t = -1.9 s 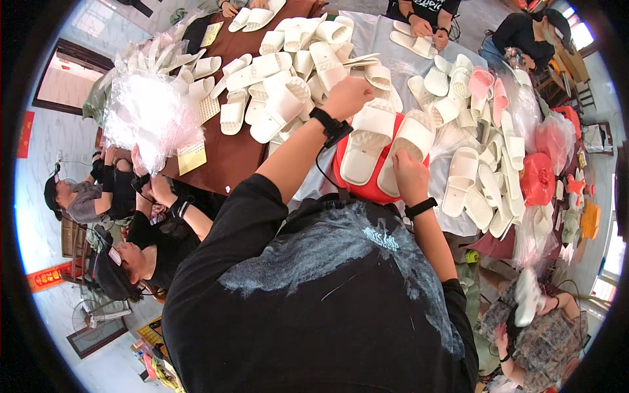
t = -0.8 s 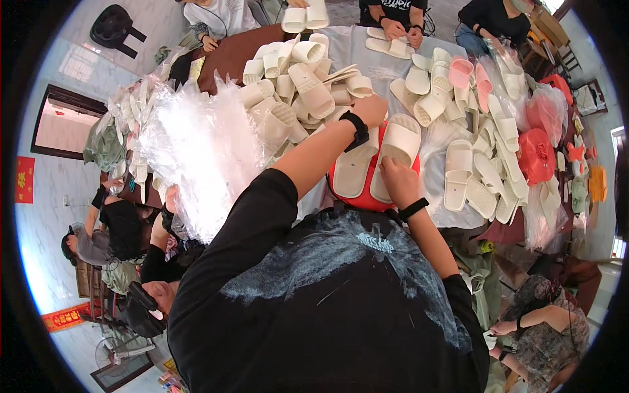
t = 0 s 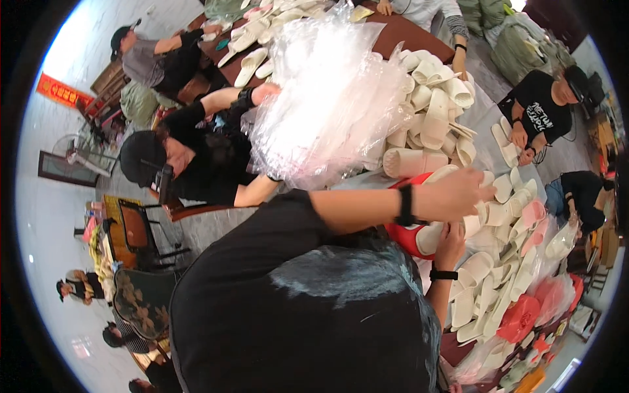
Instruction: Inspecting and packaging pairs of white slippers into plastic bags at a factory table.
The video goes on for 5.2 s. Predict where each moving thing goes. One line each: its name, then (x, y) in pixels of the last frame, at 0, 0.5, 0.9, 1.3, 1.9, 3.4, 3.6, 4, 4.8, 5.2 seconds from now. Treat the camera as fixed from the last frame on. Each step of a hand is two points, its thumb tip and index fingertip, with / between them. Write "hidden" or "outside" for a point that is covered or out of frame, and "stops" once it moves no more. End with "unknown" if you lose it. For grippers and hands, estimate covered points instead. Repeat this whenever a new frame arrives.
white slipper: (437, 232) (456, 224) stops
bundle of clear plastic bags: (329, 103) (329, 103) (337, 112) (350, 95) (550, 259) (478, 379) (472, 377) (467, 371) (481, 392) outside
left hand: (476, 212)/(494, 194) (279, 90)/(264, 69) (336, 110)/(333, 81) (358, 133)/(357, 99) (508, 282)/(552, 258) outside outside outside (483, 362)/(486, 359) (454, 268)/(464, 264)
right hand: (447, 223)/(450, 220) (429, 211)/(437, 188) (405, 137)/(378, 129) unknown

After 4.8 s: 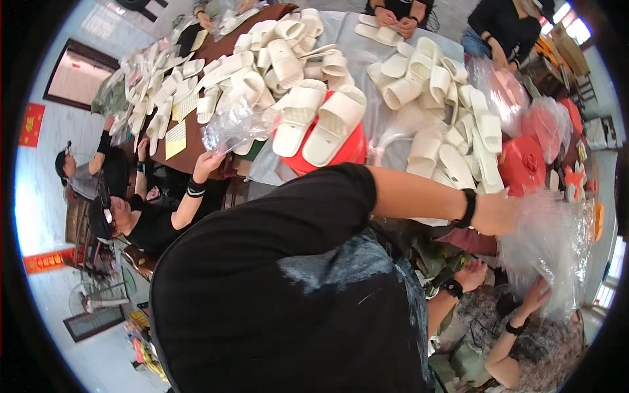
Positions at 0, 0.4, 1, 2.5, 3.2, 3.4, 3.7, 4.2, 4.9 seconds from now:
bundle of clear plastic bags: (545, 251) (576, 264) stops
single clear plastic bag: (239, 128) (239, 128) (245, 134) (525, 165) (530, 169) (533, 169) (532, 169) (534, 191) (519, 212)
left hand: (499, 221)/(501, 216) (339, 159)/(344, 148) (239, 152)/(225, 147) (334, 151)/(336, 138) (351, 152)/(354, 137) (354, 151)/(356, 136) (353, 158)/(355, 142) (356, 167)/(360, 149) (364, 167)/(368, 151)
right hand: (492, 255)/(490, 252) (437, 157)/(436, 152) (276, 142)/(278, 138) (512, 184)/(516, 185) (531, 199)/(526, 195) (535, 197)/(531, 194) (540, 191)/(531, 185) (521, 203)/(515, 205) (508, 221)/(511, 225)

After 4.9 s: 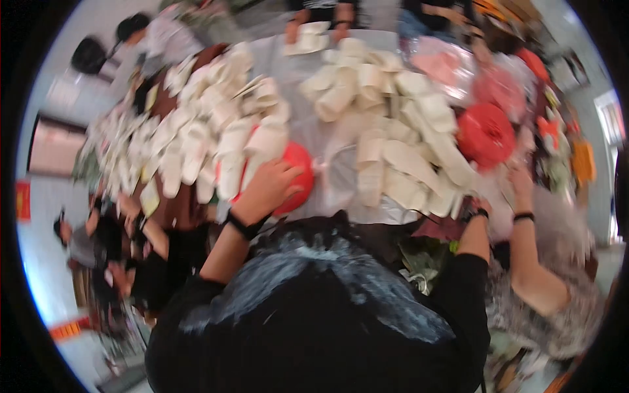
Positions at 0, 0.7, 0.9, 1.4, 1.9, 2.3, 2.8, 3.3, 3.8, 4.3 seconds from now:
white slipper: (263, 152) (250, 165) stops
left hand: (299, 190)/(301, 173) (234, 195)/(231, 181) (213, 193)/(209, 180) (201, 166)/(201, 156) (233, 122)/(233, 114) (263, 119)/(264, 115) (260, 118)/(261, 116) (263, 113)/(264, 109) (269, 126)/(267, 119) (254, 103)/(255, 103)
right hand: (485, 203)/(489, 206) (388, 141)/(387, 137) (327, 131)/(327, 126) (284, 136)/(287, 128) (278, 103)/(284, 98) (272, 114)/(279, 110) (271, 117)/(274, 114) (272, 112)/(277, 108) (276, 107)/(278, 107) (260, 88)/(261, 90)

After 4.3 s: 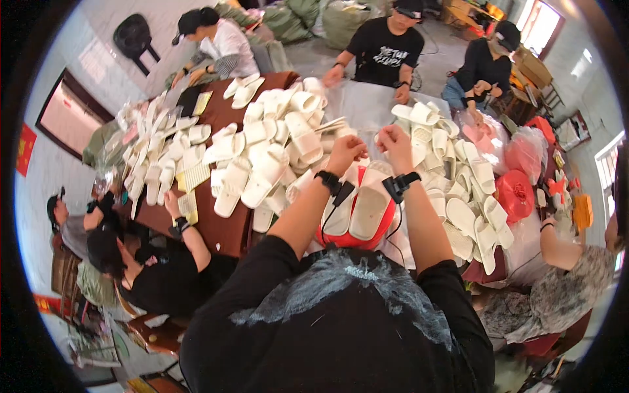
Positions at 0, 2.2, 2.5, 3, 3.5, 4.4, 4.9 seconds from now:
left hand: (364, 145)/(364, 146) (366, 163)/(365, 162) (365, 162)/(366, 161) (367, 162)/(366, 162) (368, 163)/(367, 162) (369, 163)/(366, 163) (365, 156)/(365, 157)
right hand: (382, 134)/(381, 135) (370, 155)/(370, 160) (370, 154)/(370, 158) (372, 154)/(372, 159) (370, 156)/(371, 160) (370, 155)/(371, 159) (380, 152)/(381, 152)

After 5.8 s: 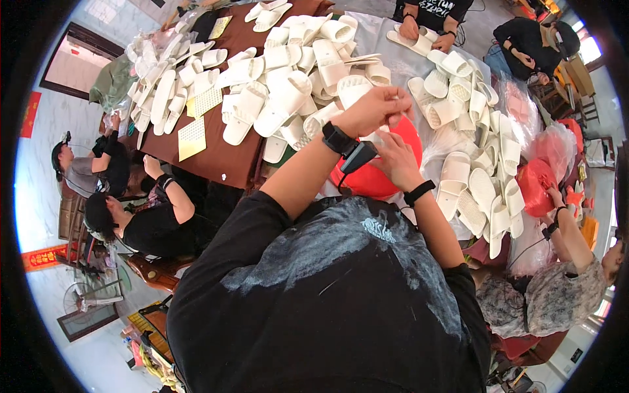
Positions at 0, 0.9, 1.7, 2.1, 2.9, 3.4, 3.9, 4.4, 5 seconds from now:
white slipper: (356, 98) (343, 110) (321, 117) (314, 117) (302, 125) (296, 130) (318, 123) (371, 72) (522, 186)
white slipper: (371, 130) (343, 126) (317, 128) (309, 128) (304, 135) (301, 139) (322, 131) (353, 81) (519, 178)
left hand: (405, 98)/(407, 103) (312, 151)/(313, 153) (334, 138)/(333, 143) (316, 150)/(314, 147) (290, 154)/(288, 156) (290, 145)/(288, 147) (300, 131)/(302, 134) (354, 134)/(359, 120) (408, 169)/(407, 172)
right hand: (373, 162)/(370, 144) (357, 130)/(360, 107) (352, 120)/(350, 108) (310, 117)/(308, 119) (297, 124)/(299, 119) (294, 114)/(299, 103) (325, 108)/(328, 99) (363, 106)/(366, 73) (529, 200)/(524, 188)

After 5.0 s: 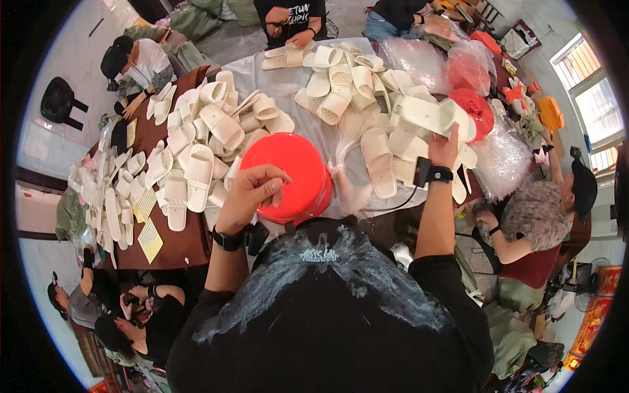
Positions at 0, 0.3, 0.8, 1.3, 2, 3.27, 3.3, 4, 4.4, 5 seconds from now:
white slipper: (439, 120) (420, 142) stops
white slipper: (430, 115) (426, 137) stops
white slipper: (200, 177) (200, 177) (200, 177) (200, 177) (173, 201) (172, 179) (168, 177) (250, 198) (254, 190) (267, 180)
white slipper: (176, 199) (176, 199) (176, 199) (176, 199) (171, 196) (171, 190) (166, 187) (305, 164) (308, 170) (308, 170)
thin plastic tie: hidden hidden (301, 186) (254, 190) (298, 175) hidden hidden hidden hidden hidden
left hand: (281, 181)/(287, 182) (267, 166)/(274, 172) (288, 180)/(291, 189) (220, 191)/(228, 192) (186, 185)/(184, 179) (173, 186)/(168, 183) (166, 184)/(163, 180) (314, 179)/(316, 154) (277, 188)/(272, 169) (250, 177)/(240, 161)
right hand: (454, 128)/(443, 120) (418, 158)/(414, 156) (302, 182)/(293, 182) (280, 179)/(286, 188) (318, 158)/(312, 167) (343, 152)/(338, 157) (342, 152)/(337, 157) (342, 140)/(338, 149) (339, 155)/(334, 160) (323, 152)/(323, 158)

